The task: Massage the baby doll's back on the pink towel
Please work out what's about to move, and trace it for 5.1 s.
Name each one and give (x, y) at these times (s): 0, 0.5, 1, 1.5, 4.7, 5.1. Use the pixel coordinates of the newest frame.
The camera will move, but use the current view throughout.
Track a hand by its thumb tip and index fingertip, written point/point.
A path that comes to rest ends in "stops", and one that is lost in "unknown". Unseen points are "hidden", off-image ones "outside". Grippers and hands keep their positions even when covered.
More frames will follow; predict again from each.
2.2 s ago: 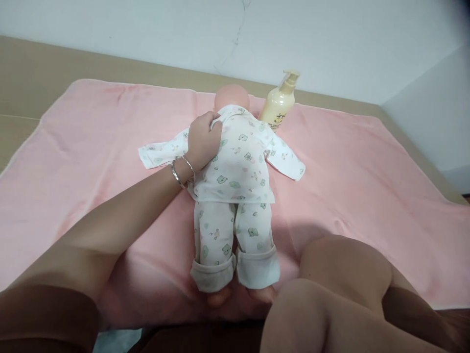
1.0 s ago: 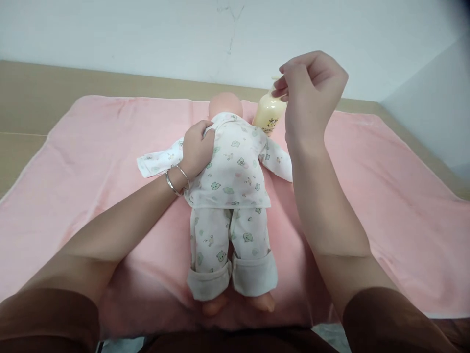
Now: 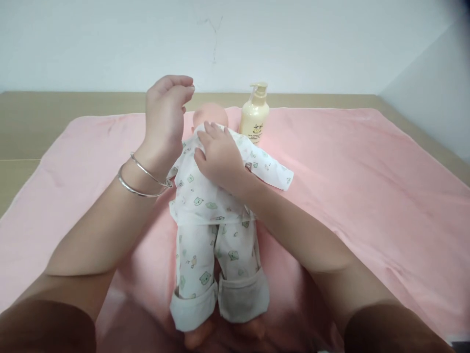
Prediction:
left hand: (192, 95)/(194, 85) (166, 57)/(204, 72) (233, 60)/(254, 83) (185, 85)/(218, 88) (87, 76)/(193, 97) (181, 112)/(196, 127)
right hand: (198, 147)/(196, 136) (224, 121)/(215, 103) (244, 106)/(246, 79) (245, 106)/(248, 83) (79, 312)/(84, 182) (194, 167)/(186, 156)

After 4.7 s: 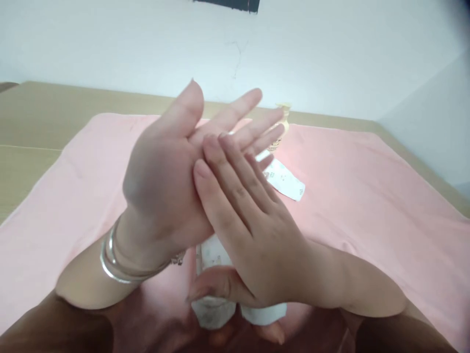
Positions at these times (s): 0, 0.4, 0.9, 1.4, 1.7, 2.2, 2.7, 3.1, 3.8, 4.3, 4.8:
baby doll in white patterned pajamas: (228, 250) (228, 250) (235, 204) (233, 205) (229, 207) (230, 207) (233, 206) (232, 206) stops
left hand: (191, 89)/(257, 111) (215, 119)/(225, 134) (220, 143)/(227, 148) (221, 145)/(229, 148) (221, 146)/(229, 146) (220, 151)/(226, 146) (228, 150)/(227, 155) (227, 155)/(230, 162) (227, 152)/(224, 160) (228, 152)/(225, 150) (228, 153)/(225, 142)
right hand: (176, 280)/(176, 171) (220, 170)/(211, 159) (226, 166)/(221, 149) (227, 168)/(222, 149) (229, 160)/(238, 144) (235, 151)/(242, 141) (234, 157)/(232, 158) (237, 153)/(239, 157) (235, 153)/(238, 159) (237, 151)/(237, 149) (236, 152)/(238, 142)

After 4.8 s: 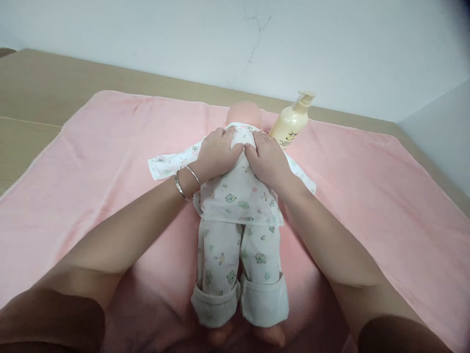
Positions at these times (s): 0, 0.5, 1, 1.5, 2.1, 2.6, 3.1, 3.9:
left hand: (238, 143)/(234, 131) (237, 143)/(237, 134) (236, 144)/(233, 144) (237, 144)/(235, 138) (237, 148)/(239, 153) (238, 156)/(238, 163) (241, 150)/(239, 150) (239, 149)/(241, 154)
right hand: (247, 143)/(249, 133) (247, 144)/(254, 131) (248, 144)/(250, 145) (247, 144)/(249, 148) (250, 146)/(249, 156) (250, 143)/(254, 143) stops

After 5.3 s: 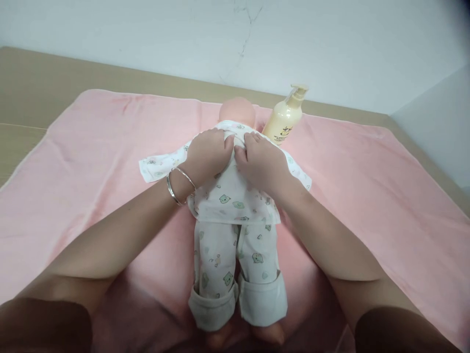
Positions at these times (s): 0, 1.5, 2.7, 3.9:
baby doll in white patterned pajamas: (236, 204) (236, 203) (236, 203) (222, 196)
left hand: (227, 139)/(223, 150) (227, 140)/(230, 136) (227, 139)/(232, 139) unknown
right hand: (239, 146)/(241, 147) (241, 142)/(242, 145) (240, 141)/(234, 120) (283, 106)/(284, 82)

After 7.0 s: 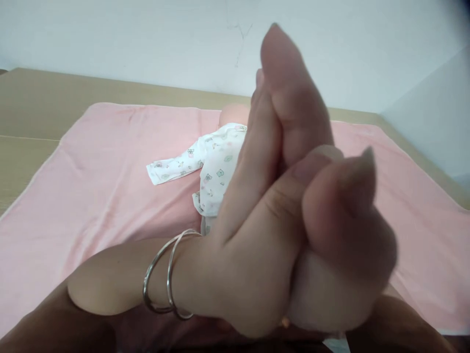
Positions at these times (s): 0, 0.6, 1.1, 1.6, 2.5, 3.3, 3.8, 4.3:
baby doll in white patterned pajamas: (219, 191) (219, 191) (219, 191) (238, 202) stops

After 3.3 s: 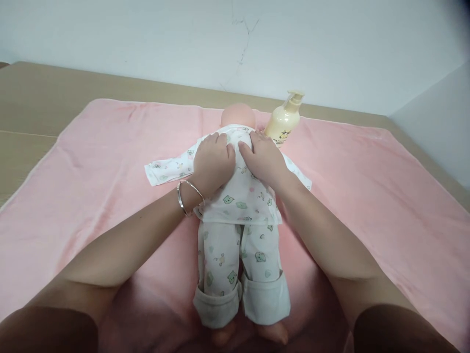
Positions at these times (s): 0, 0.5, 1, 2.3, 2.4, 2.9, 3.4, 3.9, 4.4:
right hand: (242, 141)/(244, 140) (241, 146)/(244, 149) (244, 147)/(247, 155) (242, 143)/(241, 137) (242, 142)/(244, 133) (242, 144)/(245, 133) (244, 142)/(242, 140) (246, 147)/(244, 156) (243, 148)/(243, 155)

